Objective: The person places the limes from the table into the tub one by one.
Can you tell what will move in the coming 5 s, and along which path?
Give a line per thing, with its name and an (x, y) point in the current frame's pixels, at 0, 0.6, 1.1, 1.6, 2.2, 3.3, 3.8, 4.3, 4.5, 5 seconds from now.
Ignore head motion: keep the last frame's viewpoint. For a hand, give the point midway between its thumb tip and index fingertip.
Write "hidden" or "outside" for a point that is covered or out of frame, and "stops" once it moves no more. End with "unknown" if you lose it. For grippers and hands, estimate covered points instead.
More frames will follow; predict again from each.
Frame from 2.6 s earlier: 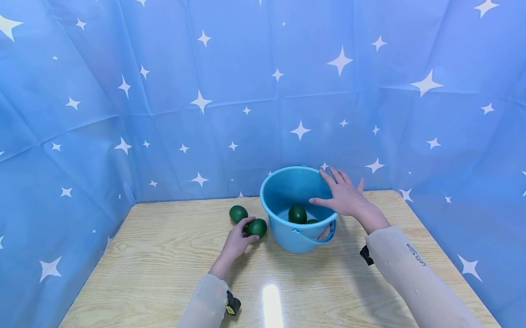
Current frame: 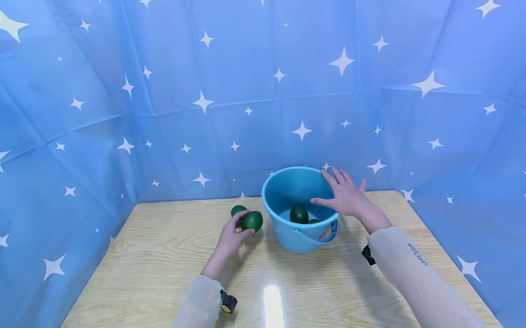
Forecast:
dark green lime: (252, 221) (251, 220) (252, 218) (252, 216) (251, 214) (249, 211) (248, 209) (248, 208) stops
left hand: (258, 219) (257, 217) (257, 216) (257, 215) (256, 213) (254, 209) (253, 207) (252, 206) stops

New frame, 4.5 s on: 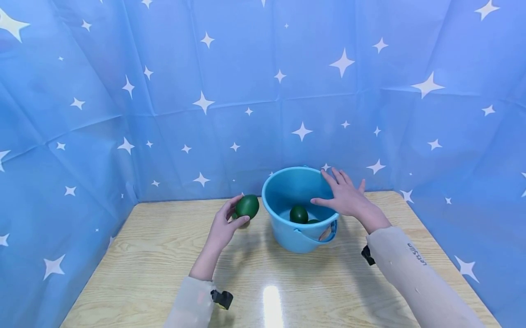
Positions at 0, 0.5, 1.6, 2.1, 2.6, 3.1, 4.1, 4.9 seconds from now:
dark green lime: (247, 207) (247, 205) (247, 201) (248, 200) (249, 197) (252, 194) (259, 190) (268, 185)
left hand: (252, 205) (252, 204) (252, 200) (252, 198) (253, 196) (256, 193) (264, 189) (273, 185)

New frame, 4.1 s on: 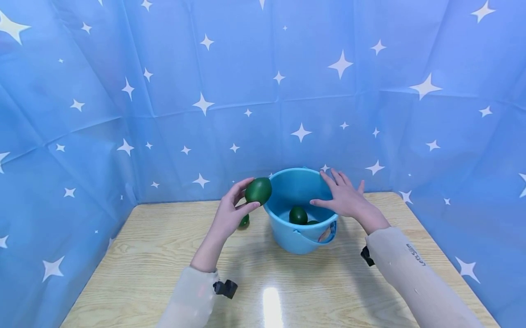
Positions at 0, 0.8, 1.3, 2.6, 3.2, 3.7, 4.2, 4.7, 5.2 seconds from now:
dark green lime: (258, 191) (267, 186) (274, 183) (284, 180) (286, 182) (286, 181) (286, 182) (286, 182) hidden
left hand: (263, 190) (272, 186) (279, 182) (289, 180) stops

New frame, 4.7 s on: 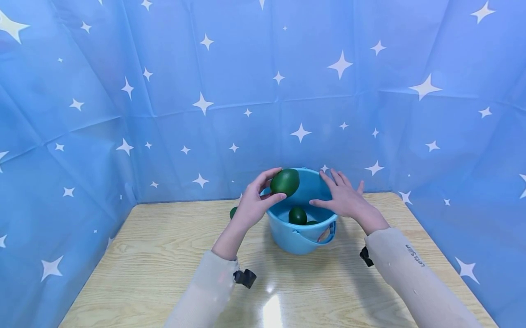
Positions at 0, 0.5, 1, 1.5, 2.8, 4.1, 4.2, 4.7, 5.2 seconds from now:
left hand: (290, 181) (287, 179) (283, 180) (277, 181) (265, 183) (255, 189) (255, 190) (253, 191) (252, 194)

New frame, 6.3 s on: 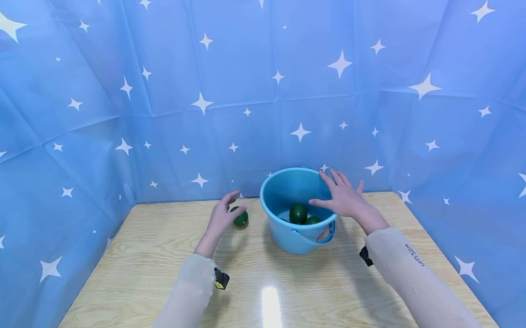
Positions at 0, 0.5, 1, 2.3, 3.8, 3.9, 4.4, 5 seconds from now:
left hand: (249, 198) (249, 200) (246, 205) (245, 212) stops

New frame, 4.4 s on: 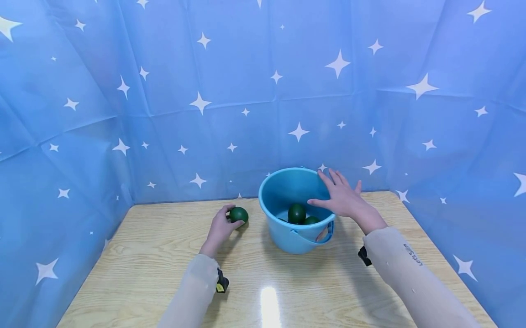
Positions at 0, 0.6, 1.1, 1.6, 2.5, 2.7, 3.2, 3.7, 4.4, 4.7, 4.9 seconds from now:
dark green lime: (238, 216) (239, 216) (241, 215) (242, 211) (245, 202) (245, 200) (245, 196) (246, 193) (250, 190) stops
left hand: (245, 213) (245, 213) (246, 212) (247, 208) (250, 201) (251, 199) (250, 195) (251, 191) (254, 188) unknown

